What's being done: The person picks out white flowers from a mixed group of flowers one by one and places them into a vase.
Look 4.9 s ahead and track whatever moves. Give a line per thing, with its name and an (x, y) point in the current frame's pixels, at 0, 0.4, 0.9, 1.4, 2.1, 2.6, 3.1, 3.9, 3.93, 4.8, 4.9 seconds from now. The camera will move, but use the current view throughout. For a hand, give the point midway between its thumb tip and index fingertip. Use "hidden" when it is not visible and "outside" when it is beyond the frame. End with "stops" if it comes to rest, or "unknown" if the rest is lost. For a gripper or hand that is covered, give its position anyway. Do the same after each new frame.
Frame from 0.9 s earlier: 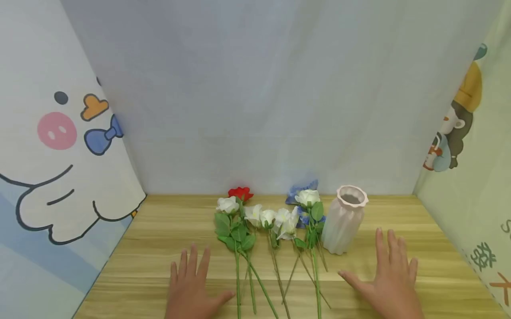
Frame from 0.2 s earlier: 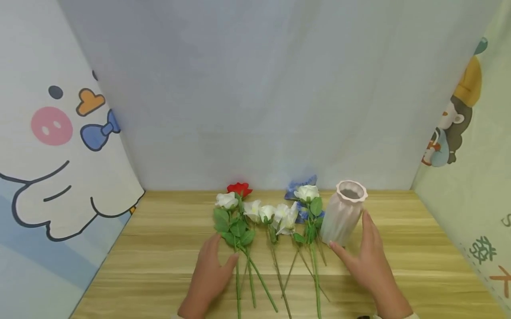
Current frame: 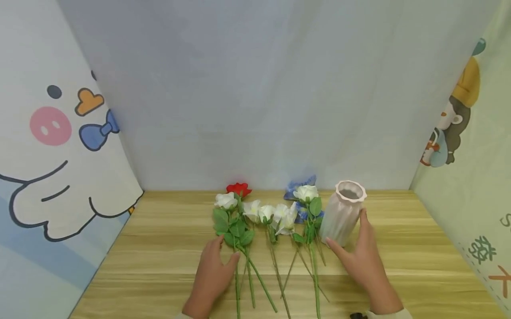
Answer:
large white rose with leafy green stem: (227, 202) (227, 202) (227, 202) (226, 202) (231, 186) (238, 164) (233, 162) (233, 141) (232, 140) (226, 122) (226, 120)
left hand: (230, 238) (230, 241) (237, 245) (237, 248) (240, 240) (251, 225) (271, 219) (285, 186) (286, 184) (293, 157) (294, 156)

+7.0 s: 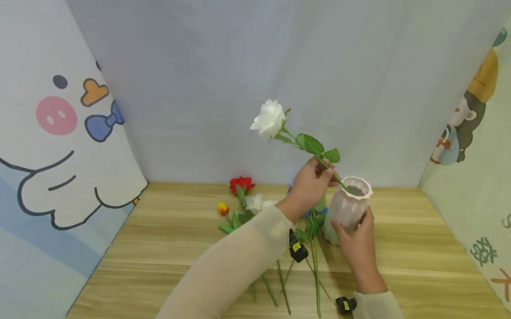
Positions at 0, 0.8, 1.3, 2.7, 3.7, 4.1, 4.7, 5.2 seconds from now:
large white rose with leafy green stem: (271, 121) (299, 121) (301, 118) (332, 141) stops
left hand: (325, 167) (336, 177) (329, 167) (331, 176) (294, 193) (267, 203) (256, 216) (256, 226)

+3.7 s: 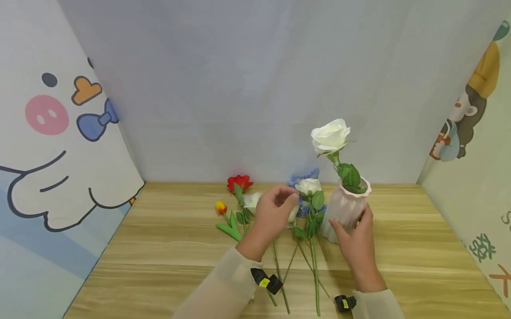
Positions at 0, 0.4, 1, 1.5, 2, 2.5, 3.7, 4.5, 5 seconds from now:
white iris with yellow streaks: (252, 202) (252, 202) (252, 202) (252, 202) (251, 202) (255, 202) (253, 191) (236, 187) (224, 188)
left hand: (292, 192) (265, 202) (254, 215) (254, 225) (251, 229) (250, 226) (253, 224) (251, 221) (249, 216)

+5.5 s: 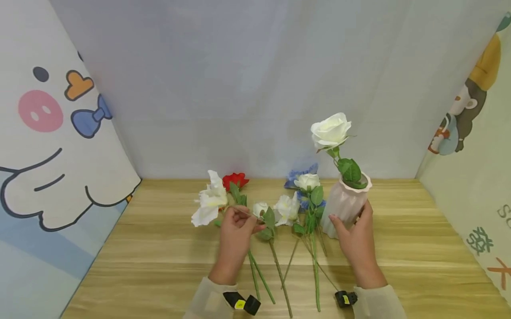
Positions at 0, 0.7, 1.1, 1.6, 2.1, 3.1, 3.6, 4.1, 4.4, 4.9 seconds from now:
white iris with yellow streaks: (211, 200) (215, 188) (226, 173) (242, 156) (255, 144) (292, 148) (302, 154) (302, 154) (304, 155) (311, 153)
left hand: (250, 210) (259, 196) (269, 185) (286, 174) (298, 165) (322, 170) (329, 173) stops

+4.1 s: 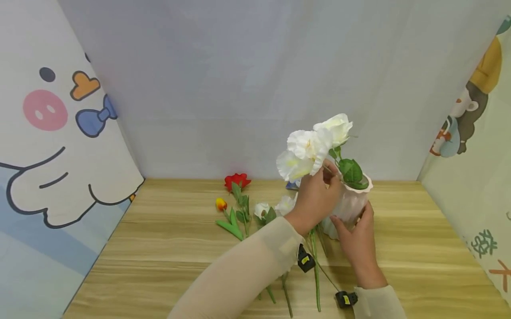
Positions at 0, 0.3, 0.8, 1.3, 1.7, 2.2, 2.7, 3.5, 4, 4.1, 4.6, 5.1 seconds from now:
white iris with yellow streaks: (304, 154) (306, 155) (313, 154) (312, 149) (319, 153) (331, 155) (336, 157) (351, 174) stops
left hand: (330, 174) (332, 175) (333, 174) (325, 168) (329, 171) (335, 169) (334, 171) (294, 173) (279, 198) (276, 203) (270, 217) (269, 230)

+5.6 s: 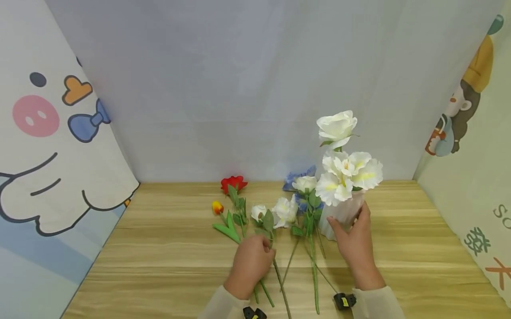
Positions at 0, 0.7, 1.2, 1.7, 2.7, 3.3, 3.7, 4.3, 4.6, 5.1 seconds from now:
small white rosebud with dark stem: (259, 213) (262, 212) (269, 206) (262, 195) (245, 181) (228, 176) (228, 173) (247, 155) (246, 144) (246, 134)
left hand: (268, 244) (265, 248) (267, 242) (265, 234) (264, 217) (262, 206) (268, 200) (288, 186) (289, 173) (291, 160)

